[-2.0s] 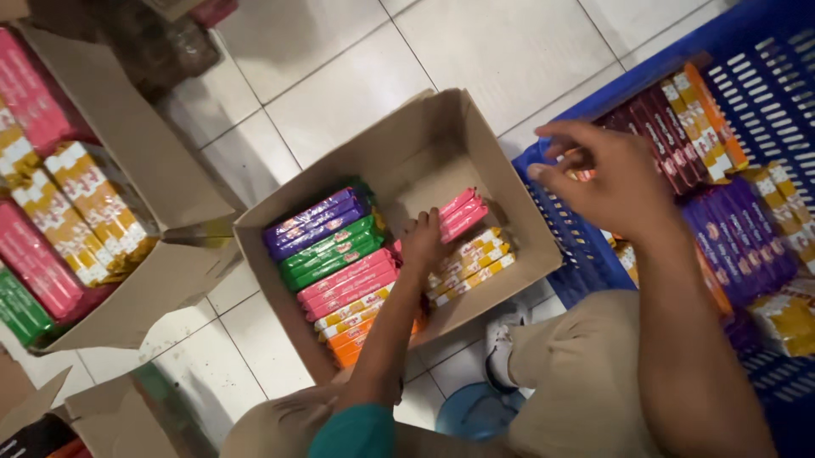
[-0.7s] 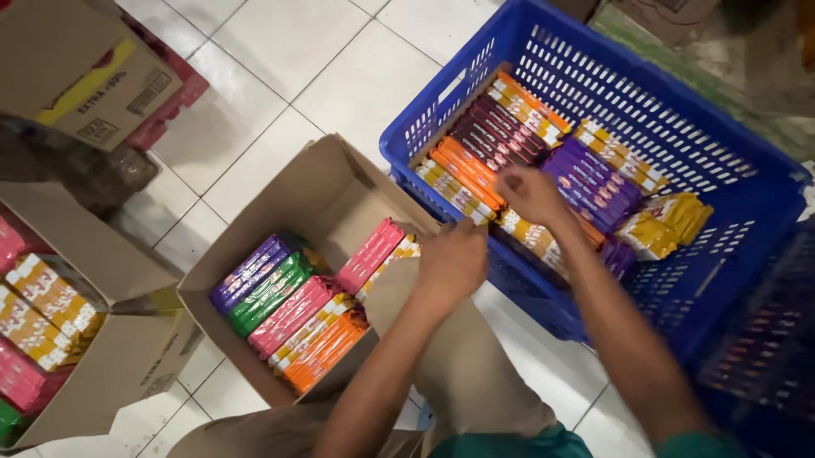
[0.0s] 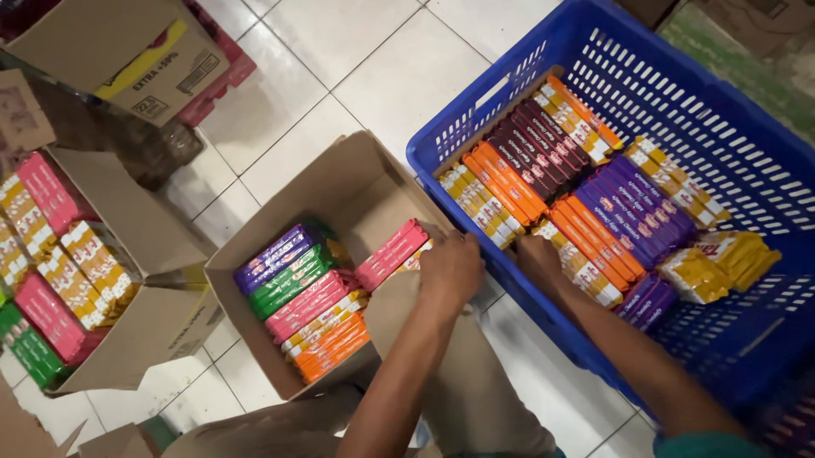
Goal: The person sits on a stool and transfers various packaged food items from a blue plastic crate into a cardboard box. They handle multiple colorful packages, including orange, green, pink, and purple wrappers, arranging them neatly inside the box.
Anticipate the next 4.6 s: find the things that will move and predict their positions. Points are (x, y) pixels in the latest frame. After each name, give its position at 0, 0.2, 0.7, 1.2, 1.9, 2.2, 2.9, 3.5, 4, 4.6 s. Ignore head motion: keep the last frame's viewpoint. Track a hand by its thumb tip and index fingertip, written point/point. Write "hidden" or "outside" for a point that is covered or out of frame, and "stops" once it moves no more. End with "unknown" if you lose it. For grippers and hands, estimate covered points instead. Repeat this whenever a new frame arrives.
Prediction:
yellow and white wafer packs: (481, 206) (481, 206) (475, 205) (472, 203) (462, 212) (418, 209) (353, 204) (375, 228) (370, 237) (370, 237)
left hand: (480, 264)/(469, 247) (482, 262)/(470, 243) (485, 262)/(470, 241) (484, 258)/(468, 238) (482, 237)/(468, 214) (440, 222)/(420, 131) (378, 228)/(356, 196) (386, 245)/(369, 225) (424, 218)/(427, 205) (522, 306)/(531, 283)
right hand: (506, 253)/(517, 252) (507, 245)/(511, 248) (513, 240)/(513, 241) (474, 187)/(478, 171) (491, 213)/(487, 167) (504, 213)/(491, 153) (368, 160)/(368, 118) (372, 150)/(369, 117) (401, 138)/(402, 117) (568, 278)/(579, 257)

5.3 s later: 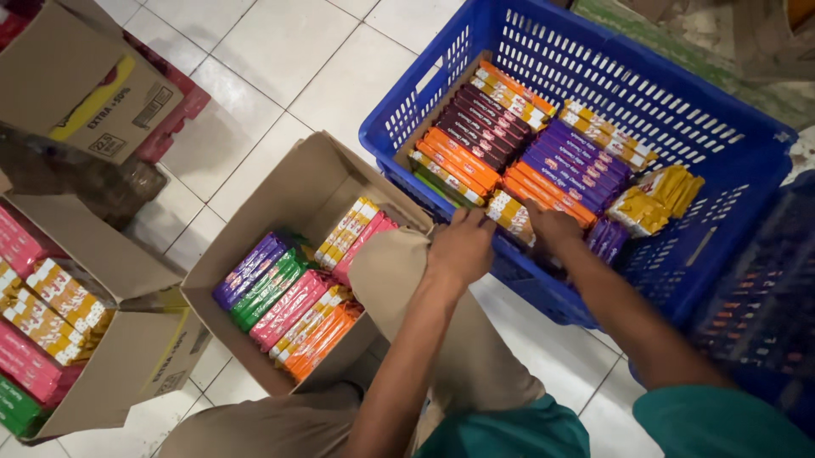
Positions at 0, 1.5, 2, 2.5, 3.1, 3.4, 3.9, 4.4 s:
yellow and white wafer packs: (516, 218) (255, 152) (314, 197) (324, 200) (328, 212) stops
left hand: (489, 248)/(492, 229) (296, 177)/(261, 152) (338, 213)/(312, 195) (341, 212)/(324, 200) (380, 209)/(377, 200) (420, 220)/(416, 206) (447, 233)/(447, 203) (456, 222)/(454, 213)
right hand: (529, 245)/(529, 208) (305, 116)/(313, 87) (295, 155)/(293, 132) (307, 161)/(303, 140) (311, 153)/(304, 138) (359, 118)/(361, 108) (520, 207)/(523, 199) (523, 215)/(529, 189)

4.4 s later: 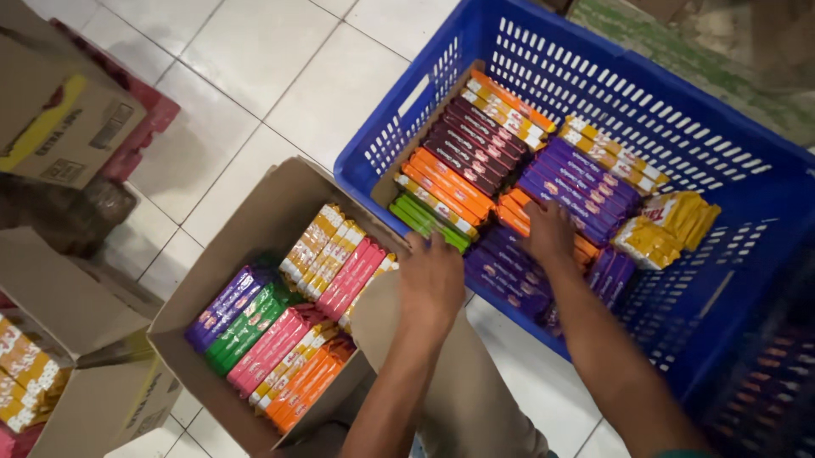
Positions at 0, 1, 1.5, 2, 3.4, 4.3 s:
orange wafer packs: (532, 221) (492, 202) (202, 180) (284, 206) (276, 224) (280, 226)
left hand: (447, 268)/(445, 256) (462, 250)/(422, 181) (258, 214)/(220, 182) (298, 226)/(272, 212) (323, 215)/(307, 193) (325, 228)/(303, 204)
right hand: (521, 240)/(527, 211) (524, 226)/(534, 164) (245, 185)/(247, 96) (234, 203)/(231, 171) (262, 220)/(255, 195) (269, 211)/(260, 183)

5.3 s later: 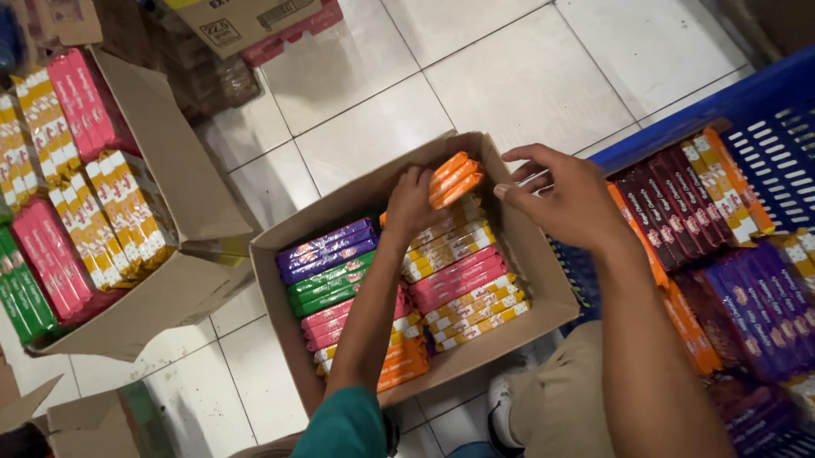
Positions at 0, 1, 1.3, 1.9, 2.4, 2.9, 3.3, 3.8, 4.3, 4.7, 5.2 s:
orange wafer packs: (443, 184) (507, 326) (521, 320) (494, 336) stops
single yellow and white wafer pack: hidden hidden (614, 249) (614, 249) (607, 244) (684, 274) (460, 193) (433, 200) (439, 201) (429, 209) (429, 209)
left hand: (447, 214)/(431, 174) (507, 340)/(488, 308) (515, 325)/(512, 285) (618, 268)/(624, 249) (618, 274)/(624, 252) (630, 259)/(671, 201) (459, 198)/(452, 175) (427, 217)/(425, 198) (446, 226)/(425, 201) (601, 263)/(606, 232) (616, 280)/(617, 255)
right hand: (505, 198)/(508, 163) (544, 209)/(546, 181) (610, 210)/(608, 159) (615, 254)/(620, 237) (620, 268)/(619, 243) (650, 268)/(662, 226) (511, 214)/(525, 181) (487, 220)/(490, 193) (488, 220)/(488, 189) (581, 192)/(586, 161) (668, 258)/(671, 253)

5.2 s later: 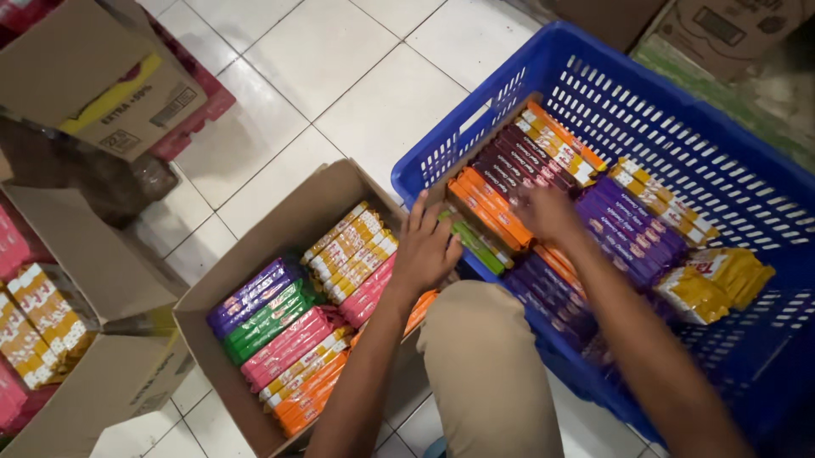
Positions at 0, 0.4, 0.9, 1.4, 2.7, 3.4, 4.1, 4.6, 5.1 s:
orange wafer packs: (489, 207) (476, 207) (479, 199) (471, 189) (389, 277) (393, 283) (376, 294) stops
dark maroon wafer packs: (508, 169) (508, 169) (508, 169) (508, 169) (508, 169) (508, 169) (508, 169) (498, 185) (503, 184)
left hand: (461, 237)/(459, 218) (460, 236)/(460, 211) (468, 234)/(462, 206) (460, 243)/(421, 180) (396, 299)/(373, 281) (406, 321)/(390, 283) (473, 240)/(476, 229) (477, 243)/(482, 224) (477, 243)/(476, 235)
right hand: (513, 210)/(517, 205) (490, 235)/(508, 211) (486, 231)/(500, 183) (497, 237)/(505, 147) (343, 185)/(343, 172) (356, 198)/(350, 182) (486, 133)/(493, 122) (492, 223)/(509, 187) (505, 217)/(518, 162)

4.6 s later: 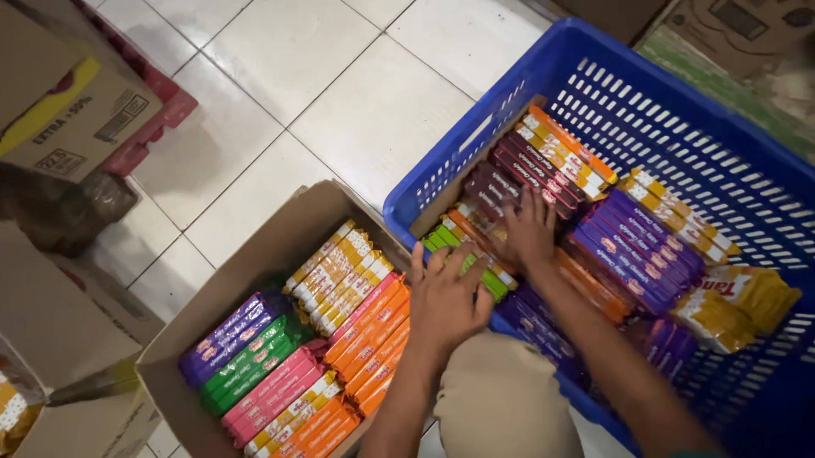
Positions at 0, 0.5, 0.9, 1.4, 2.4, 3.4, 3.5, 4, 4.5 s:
dark maroon wafer packs: (495, 196) (504, 203) (474, 242) (328, 288) (360, 297) (345, 309) stops
dark maroon wafer packs: (541, 172) (541, 172) (541, 172) (541, 172) (541, 172) (541, 172) (541, 172) (520, 171) (524, 172)
left hand: (483, 286)/(486, 261) (482, 285)/(480, 272) (468, 299)/(428, 265) (340, 320)/(316, 249) (365, 321)/(344, 286) (507, 280)/(483, 273) (501, 285)/(477, 275) (502, 296)/(488, 273) (500, 294)/(484, 276)
right hand: (490, 239)/(508, 199) (508, 240)/(520, 177) (505, 289)/(512, 166) (347, 333)/(273, 242) (318, 307)/(300, 232) (477, 188)/(473, 155) (495, 186)/(505, 165) (515, 218)/(534, 185) (526, 218)/(544, 158)

